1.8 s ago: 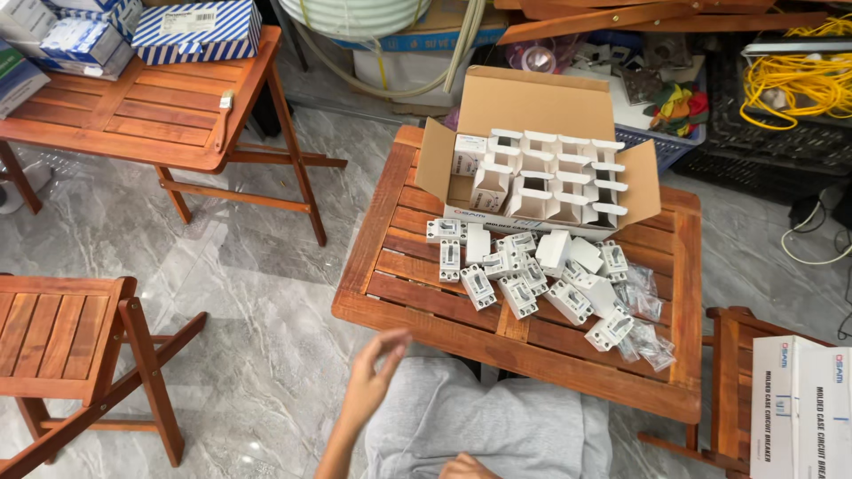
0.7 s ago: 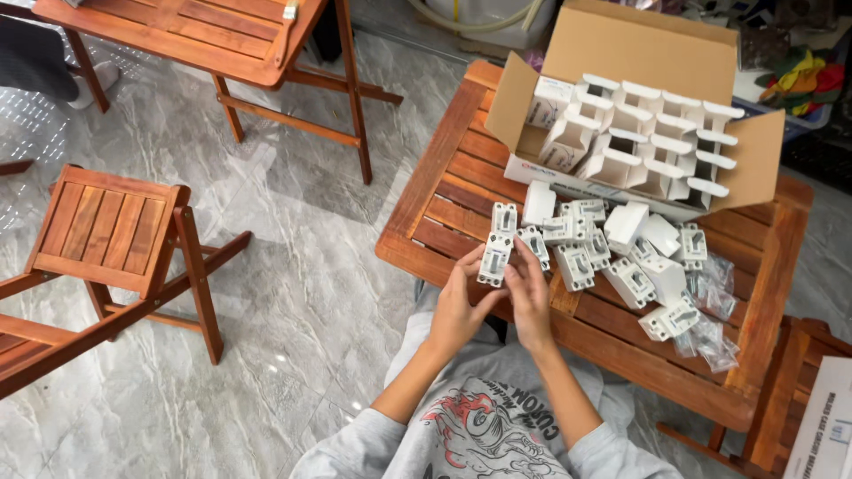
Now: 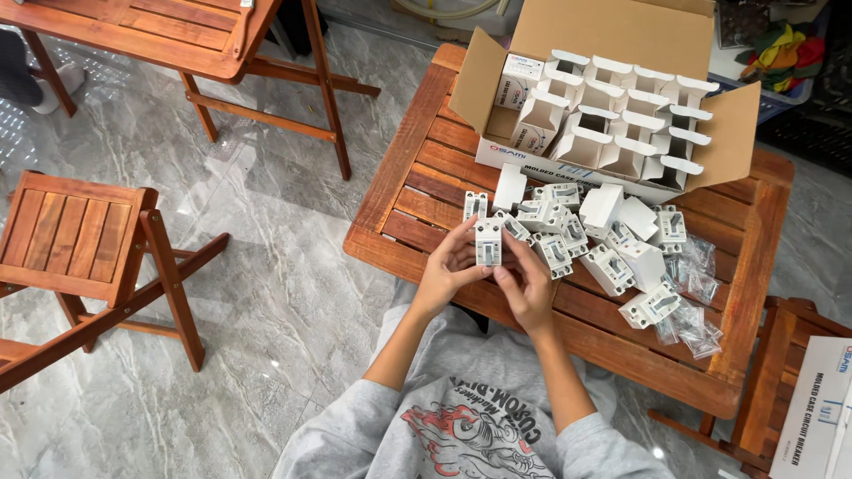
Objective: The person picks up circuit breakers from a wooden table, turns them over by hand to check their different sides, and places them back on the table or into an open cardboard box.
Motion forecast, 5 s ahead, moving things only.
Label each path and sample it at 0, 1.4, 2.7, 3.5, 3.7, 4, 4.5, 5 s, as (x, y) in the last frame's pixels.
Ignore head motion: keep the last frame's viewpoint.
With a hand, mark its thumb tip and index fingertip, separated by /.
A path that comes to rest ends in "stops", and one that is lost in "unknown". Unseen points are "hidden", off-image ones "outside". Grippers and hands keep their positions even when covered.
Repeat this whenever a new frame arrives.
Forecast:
left hand: (494, 274)/(477, 218) (497, 278)/(487, 227) (488, 271)/(480, 219) (481, 258)/(477, 218) (481, 258)/(478, 218) (480, 258)/(477, 219) (472, 249)/(465, 213) (471, 259)/(464, 219)
right hand: (504, 264)/(507, 229) (503, 248)/(502, 236) (496, 262)/(493, 238) (494, 262)/(491, 239) (494, 262)/(490, 240) (493, 261)/(491, 239) (501, 260)/(500, 234) (500, 262)/(491, 243)

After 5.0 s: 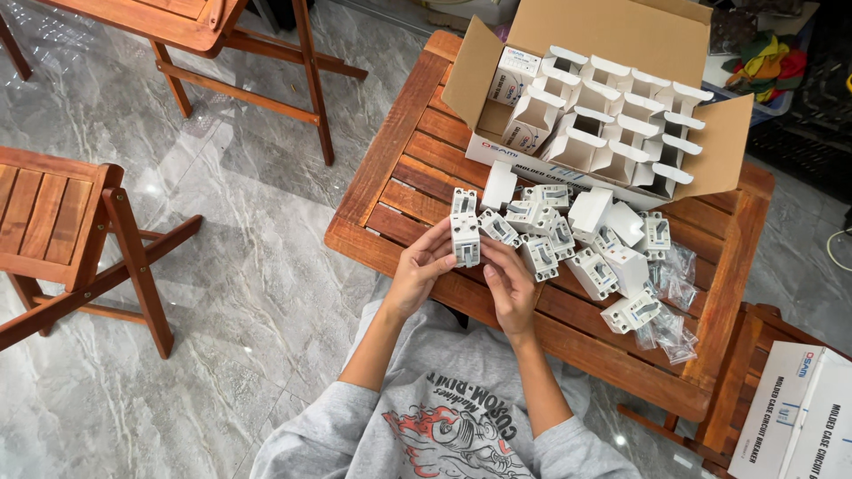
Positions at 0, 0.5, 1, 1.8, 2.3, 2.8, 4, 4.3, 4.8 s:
white circuit breaker: (466, 239) (461, 237) (476, 238) (485, 244) (495, 242) stops
left hand: (458, 261)/(451, 218) (451, 248)/(450, 218) (461, 250)/(455, 218) (472, 253)/(470, 222) (485, 256)/(480, 218) (474, 249)/(475, 222) (485, 260)/(488, 230) (481, 255)/(482, 226) (479, 256)/(482, 223)
right hand: (488, 266)/(479, 247) (481, 269)/(476, 245) (481, 268)/(495, 238) (507, 259)/(504, 245) (520, 257)/(518, 245) (517, 260)/(513, 245) (515, 264)/(518, 231) (505, 271)/(508, 233) (506, 269)/(505, 234)

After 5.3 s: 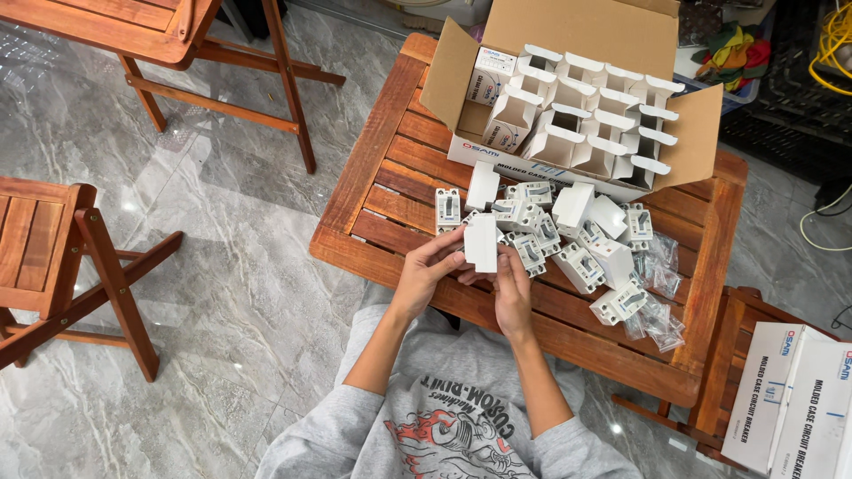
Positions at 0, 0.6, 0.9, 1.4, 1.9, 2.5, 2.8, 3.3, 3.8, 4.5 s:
white circuit breaker: (481, 242) (475, 257) (481, 267) (484, 258) (482, 267) (483, 269) (482, 268) (479, 266) (486, 266) (498, 272)
left hand: (463, 254)/(461, 227) (458, 253)/(458, 226) (464, 260)/(466, 236) (465, 264)/(467, 240) (466, 265)/(470, 241) (467, 263)/(472, 244) (466, 259)/(472, 240) (472, 263)/(471, 235) (456, 253)/(457, 234) (527, 135)/(511, 113)
right hand: (506, 258)/(484, 243) (471, 277)/(480, 245) (468, 278)/(478, 248) (483, 280)/(486, 241) (502, 256)/(486, 284) (505, 256)/(479, 285) (504, 253)/(483, 277) (499, 259)/(489, 249) (470, 273)/(499, 251) (485, 273)/(506, 256)

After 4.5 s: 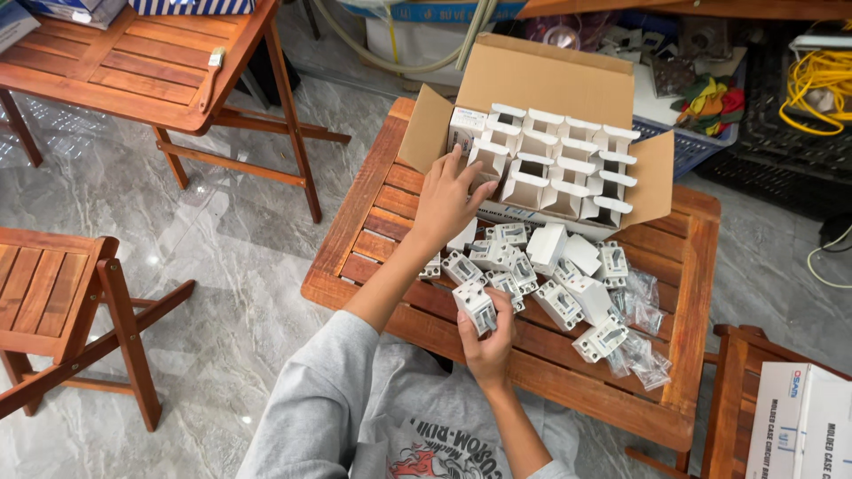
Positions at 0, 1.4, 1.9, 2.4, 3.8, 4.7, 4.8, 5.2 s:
white circuit breaker: (475, 307) (453, 292) (442, 293) (437, 291) (436, 297) (442, 301) (441, 306) (444, 309)
small white product box: (485, 168) (439, 302) (436, 305) (433, 301) (437, 301) (446, 301) stops
left hand: (494, 180)/(480, 161) (452, 326)/(427, 277) (454, 323)/(423, 278) (459, 323)/(425, 280) (460, 326)/(428, 284) (452, 328)/(415, 278) (446, 324)/(415, 271) (446, 327)/(440, 296)
right hand: (462, 309)/(483, 292) (435, 313)/(463, 291) (430, 311)/(450, 283) (431, 315)/(448, 284) (432, 325)/(442, 292) (447, 327)/(454, 310) (451, 325)/(455, 313) (448, 324)/(467, 316)

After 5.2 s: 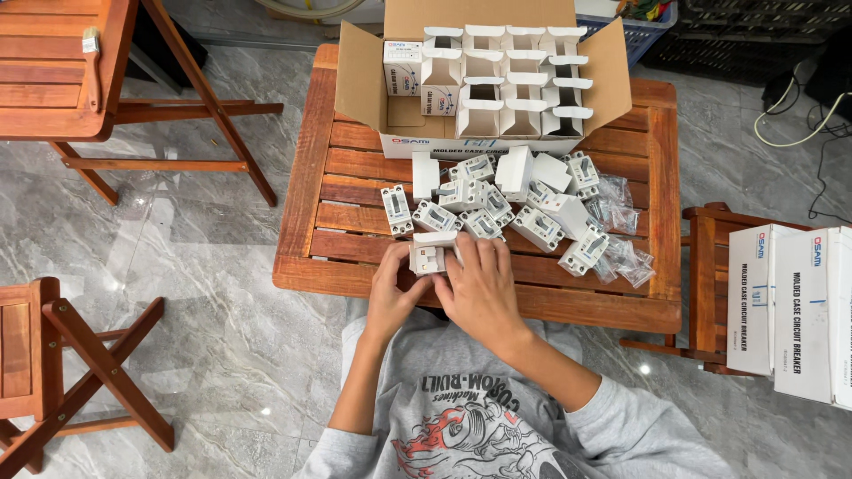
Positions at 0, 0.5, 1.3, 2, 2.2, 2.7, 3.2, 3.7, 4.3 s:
small clear bag of screws: (612, 190) (612, 190) (616, 192) (580, 205) (523, 218) (482, 241) hidden hidden hidden
right hand: (435, 273)/(452, 260) (440, 284)/(458, 274) (606, 199)/(626, 181) (595, 196)/(599, 190) (528, 222)/(536, 203) (498, 253)/(484, 241) (447, 257)/(437, 255) (451, 264)/(435, 254) (451, 267)/(446, 252)

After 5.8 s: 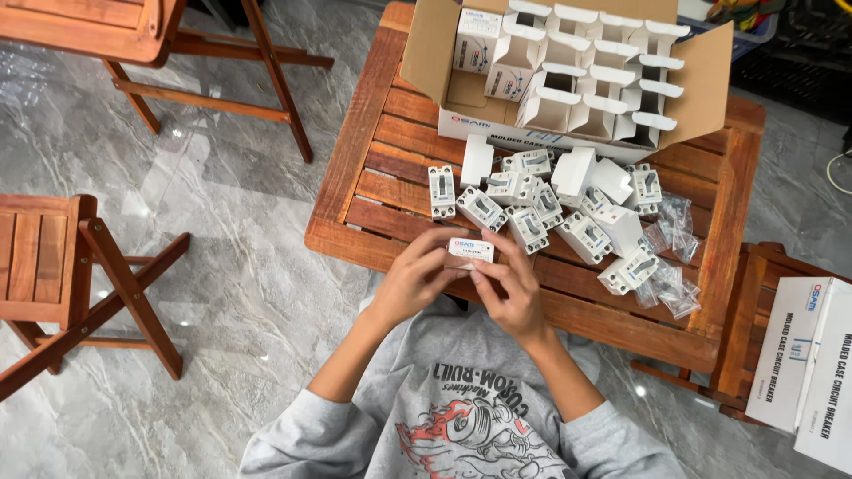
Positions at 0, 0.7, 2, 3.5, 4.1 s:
white circuit breaker: (442, 192) (442, 192) (442, 192) (482, 201) (459, 212)
small white product box: (470, 253) (486, 31) (470, 64) stops
left hand: (468, 267)/(468, 257) (478, 49)/(487, 7) (486, 117)/(490, 84) (475, 245)/(463, 210) (443, 210)/(448, 185)
right hand: (473, 268)/(473, 258) (495, 260)/(507, 242) (504, 250)/(502, 237) (478, 225)/(489, 193) (458, 235)/(475, 204)

